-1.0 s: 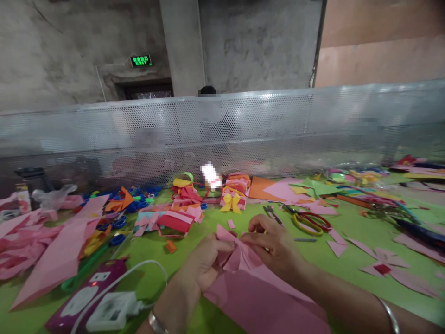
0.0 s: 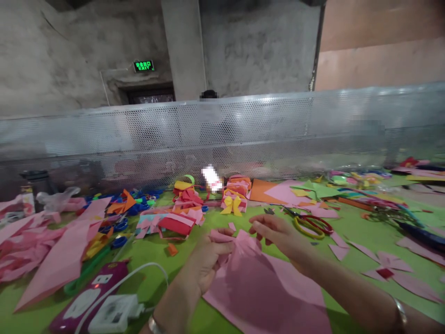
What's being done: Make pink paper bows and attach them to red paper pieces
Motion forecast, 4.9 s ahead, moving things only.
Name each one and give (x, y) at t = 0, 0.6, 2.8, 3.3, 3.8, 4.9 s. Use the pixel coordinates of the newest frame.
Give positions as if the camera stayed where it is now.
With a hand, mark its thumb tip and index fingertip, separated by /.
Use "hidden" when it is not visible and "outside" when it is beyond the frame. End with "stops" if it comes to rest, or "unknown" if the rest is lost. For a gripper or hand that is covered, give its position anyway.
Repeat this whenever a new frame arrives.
pink paper bow: (236, 247) (238, 254) (246, 265) (242, 262) (239, 264) (242, 263)
dark blue hot glue gun: (423, 237) (423, 237) hidden (303, 275) (283, 273) (335, 240)
left hand: (238, 247)/(232, 233) (238, 233)/(243, 235) (245, 254)/(242, 244) stops
right hand: (253, 223)/(249, 228) (254, 248)/(242, 229) unknown

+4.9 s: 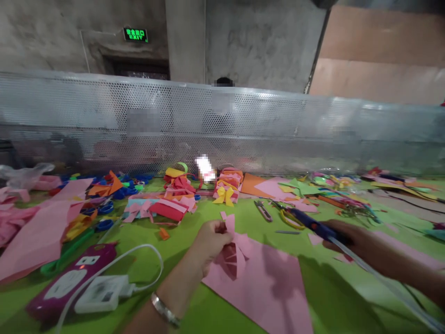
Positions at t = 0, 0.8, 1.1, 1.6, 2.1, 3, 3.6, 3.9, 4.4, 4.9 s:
dark blue hot glue gun: (318, 229) (367, 229) stops
left hand: (237, 238)/(237, 232) (242, 239)/(236, 234) (236, 239)/(236, 232) (238, 241)/(239, 234) (237, 238)/(238, 228) (237, 241)/(239, 228) (236, 247)/(241, 229) (238, 249)/(240, 229) (237, 242)/(232, 224) (235, 236)/(223, 215)
right hand: (320, 237)/(321, 242) (237, 222)/(234, 224) (242, 230)/(231, 236) (238, 238)/(235, 246) (239, 235)/(234, 242) (245, 237)/(238, 244) (246, 238)/(240, 244) (242, 237)/(237, 243) (242, 231)/(230, 224) (244, 220)/(237, 217)

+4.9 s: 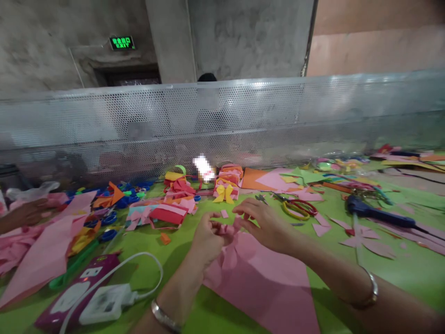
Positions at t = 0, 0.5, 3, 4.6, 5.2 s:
pink paper bow: (235, 243) (229, 229) (229, 230) stops
dark blue hot glue gun: (374, 213) (374, 213) (325, 234) (270, 242) hidden
left hand: (234, 235)/(220, 215) (227, 231)/(219, 213) (234, 236)/(224, 230) (236, 223)/(235, 228) (235, 222)/(234, 229)
right hand: (241, 218)/(234, 216) (236, 229)/(232, 220) (321, 247)/(303, 247) (266, 254)/(273, 249) unknown

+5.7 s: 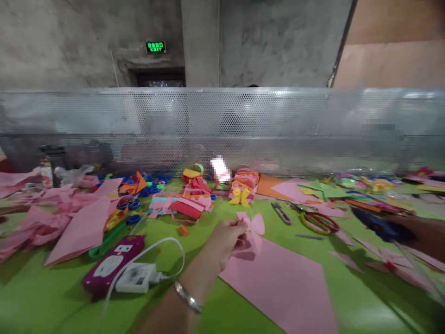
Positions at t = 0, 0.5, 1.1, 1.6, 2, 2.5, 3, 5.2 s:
pink paper bow: (250, 233) (250, 223) (246, 210) (247, 210) (244, 213) (246, 215) (247, 217) (245, 234)
left hand: (248, 225)/(247, 229) (240, 219)/(242, 220) (241, 215)/(240, 212) (250, 226)/(248, 217) (242, 217)/(244, 217) (243, 219)/(245, 220) (246, 221)/(249, 221) (248, 236)/(242, 223)

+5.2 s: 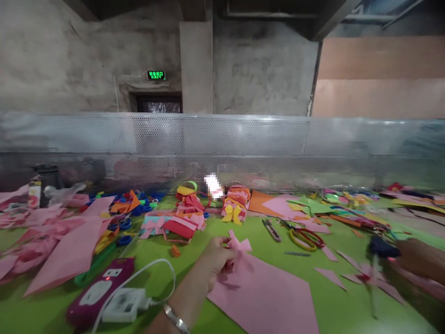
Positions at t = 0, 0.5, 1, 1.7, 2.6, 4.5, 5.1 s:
pink paper bow: (238, 253) (236, 261) (238, 262) (237, 261) (241, 261) (238, 241) (239, 245)
dark blue hot glue gun: hidden (302, 262) (290, 265) (276, 269) (284, 266) (419, 268) (419, 268)
left hand: (240, 255)/(235, 242) (237, 269)/(238, 246) (243, 254)/(238, 243) (242, 262)/(239, 244) (238, 271)/(241, 240) (237, 247)/(231, 238) (248, 252)/(245, 242)

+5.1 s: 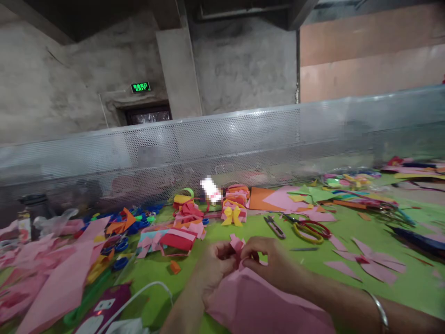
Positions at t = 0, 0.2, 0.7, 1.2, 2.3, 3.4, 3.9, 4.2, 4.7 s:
pink paper bow: (238, 252) (240, 252) (240, 250) (240, 253) (242, 246) (241, 251) (243, 257) (246, 260) (245, 264)
left hand: (247, 260)/(245, 248) (250, 265)/(244, 245) (249, 265)/(246, 244) (249, 264)/(246, 244) (240, 248)/(233, 228) (251, 258)/(238, 237) (245, 256)/(236, 238) (247, 260)/(240, 239) (241, 257)/(236, 240)
right hand: (246, 261)/(242, 264) (244, 261)/(242, 247) (246, 263)/(242, 244) (245, 266)/(238, 245) (247, 257)/(240, 245) (251, 261)/(236, 240) (247, 259)/(243, 249) stops

